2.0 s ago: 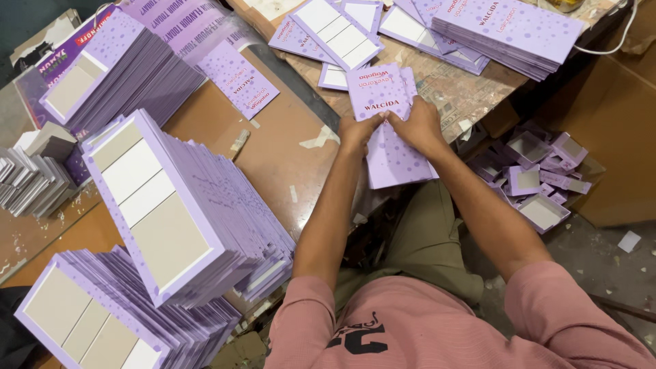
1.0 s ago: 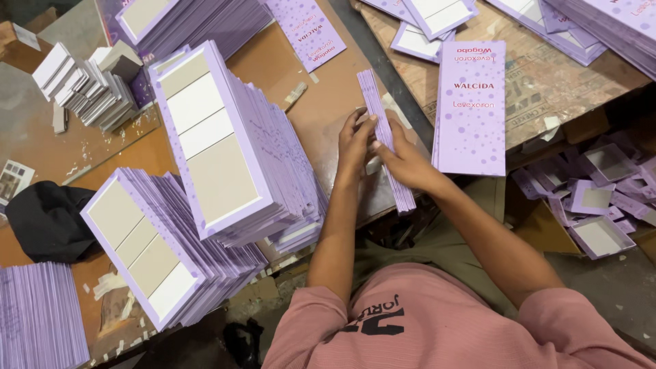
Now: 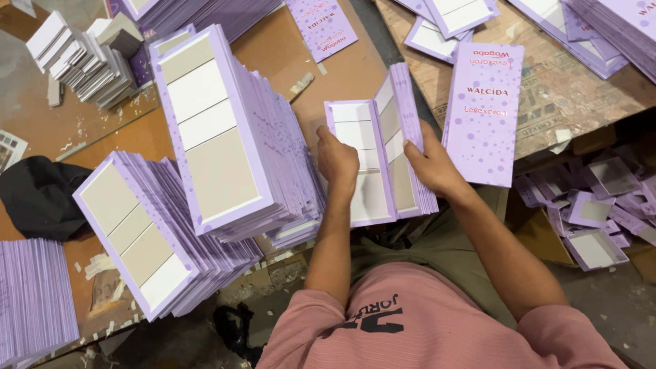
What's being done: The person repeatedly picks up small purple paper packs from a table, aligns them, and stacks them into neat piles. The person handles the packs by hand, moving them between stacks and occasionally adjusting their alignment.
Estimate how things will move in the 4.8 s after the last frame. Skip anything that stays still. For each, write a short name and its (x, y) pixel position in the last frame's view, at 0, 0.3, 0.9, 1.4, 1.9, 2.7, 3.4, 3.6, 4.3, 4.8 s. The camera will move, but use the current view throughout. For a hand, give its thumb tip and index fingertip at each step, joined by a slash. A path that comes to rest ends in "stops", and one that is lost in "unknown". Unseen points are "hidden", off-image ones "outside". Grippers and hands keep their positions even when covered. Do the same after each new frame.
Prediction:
purple card with pale panels: hidden hidden (379, 143) (352, 153) (354, 161) (354, 161) (354, 161) hidden hidden hidden
purple card with pale panels: hidden hidden hidden hidden hidden hidden (377, 150) (363, 157) stops
left hand: (340, 143)/(326, 129) (385, 133)/(371, 119) (378, 126)/(368, 116) (370, 128)/(361, 121) (394, 126)/(369, 111) (399, 129)/(376, 114) (366, 130)/(354, 119) (352, 139)/(328, 118) (393, 127)/(372, 107) (393, 123)/(372, 107)

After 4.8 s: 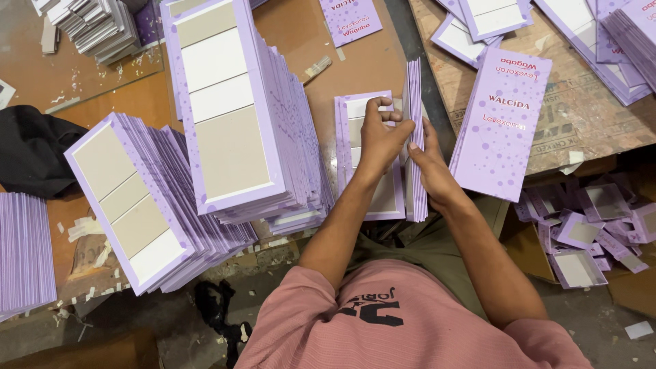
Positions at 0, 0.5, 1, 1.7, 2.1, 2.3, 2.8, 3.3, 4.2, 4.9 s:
purple card with pale panels: hidden hidden hidden (392, 149) (366, 152) (364, 156) (364, 156) (364, 156) hidden hidden
purple card with pale panels: hidden hidden hidden hidden hidden hidden (405, 143) (382, 152) (364, 157) (364, 157)
left hand: (410, 124)/(390, 104) (380, 133)/(371, 111) (417, 126)/(392, 104) (390, 117)/(379, 104) (369, 120)/(346, 94) (414, 125)/(386, 97) (408, 120)/(395, 110) (384, 121)/(367, 114) (418, 111)/(389, 88) (376, 120)/(364, 97)

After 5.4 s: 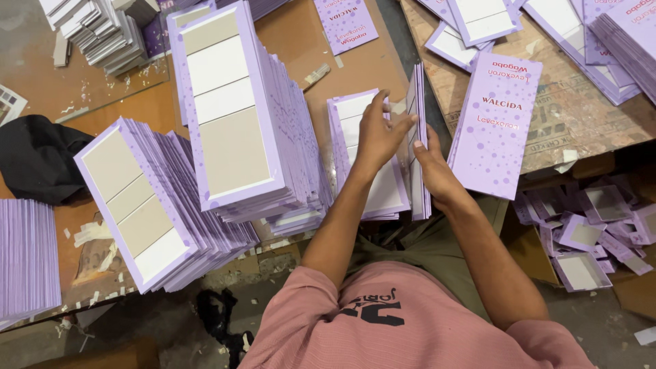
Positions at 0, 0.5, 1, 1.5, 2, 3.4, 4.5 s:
purple card with pale panels: hidden (402, 142) (365, 141) (370, 153) (370, 153) hidden hidden
purple card with pale panels: hidden hidden hidden hidden (395, 147) (374, 150) hidden
purple card with pale panels: hidden hidden hidden hidden hidden (415, 141) (368, 152)
left hand: (413, 121)/(386, 94) (402, 117)/(385, 98) (391, 118)/(366, 88) (421, 115)/(392, 91) (384, 123)/(380, 114) (421, 114)/(399, 98) (428, 115)/(389, 83)
right hand: (418, 145)/(425, 125) (420, 142)/(425, 124) (419, 145)/(426, 126) (423, 144)/(425, 127) (424, 143)/(423, 127) stops

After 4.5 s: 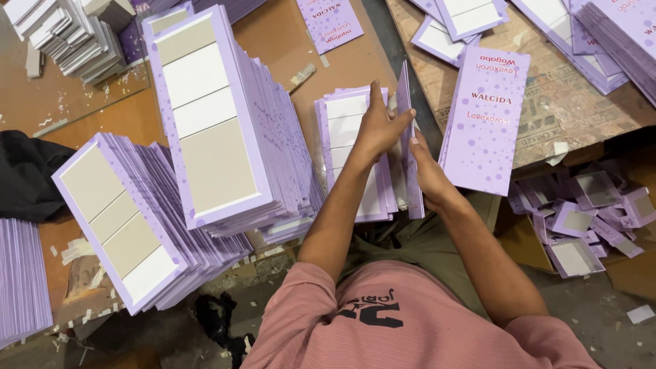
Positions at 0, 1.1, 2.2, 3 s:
bundle of purple cards: (410, 139) (410, 139) (411, 139) (421, 128)
purple card with pale panels: hidden (388, 147) (350, 166) (350, 166)
purple card with pale panels: hidden hidden (356, 80) (341, 170)
left hand: (413, 113)/(373, 82) (386, 117)/(362, 86) (371, 96)/(389, 79) (352, 162)/(344, 142)
right hand: (414, 140)/(408, 124) (417, 139)/(406, 127) (425, 138)/(412, 138) (448, 133)/(435, 134)

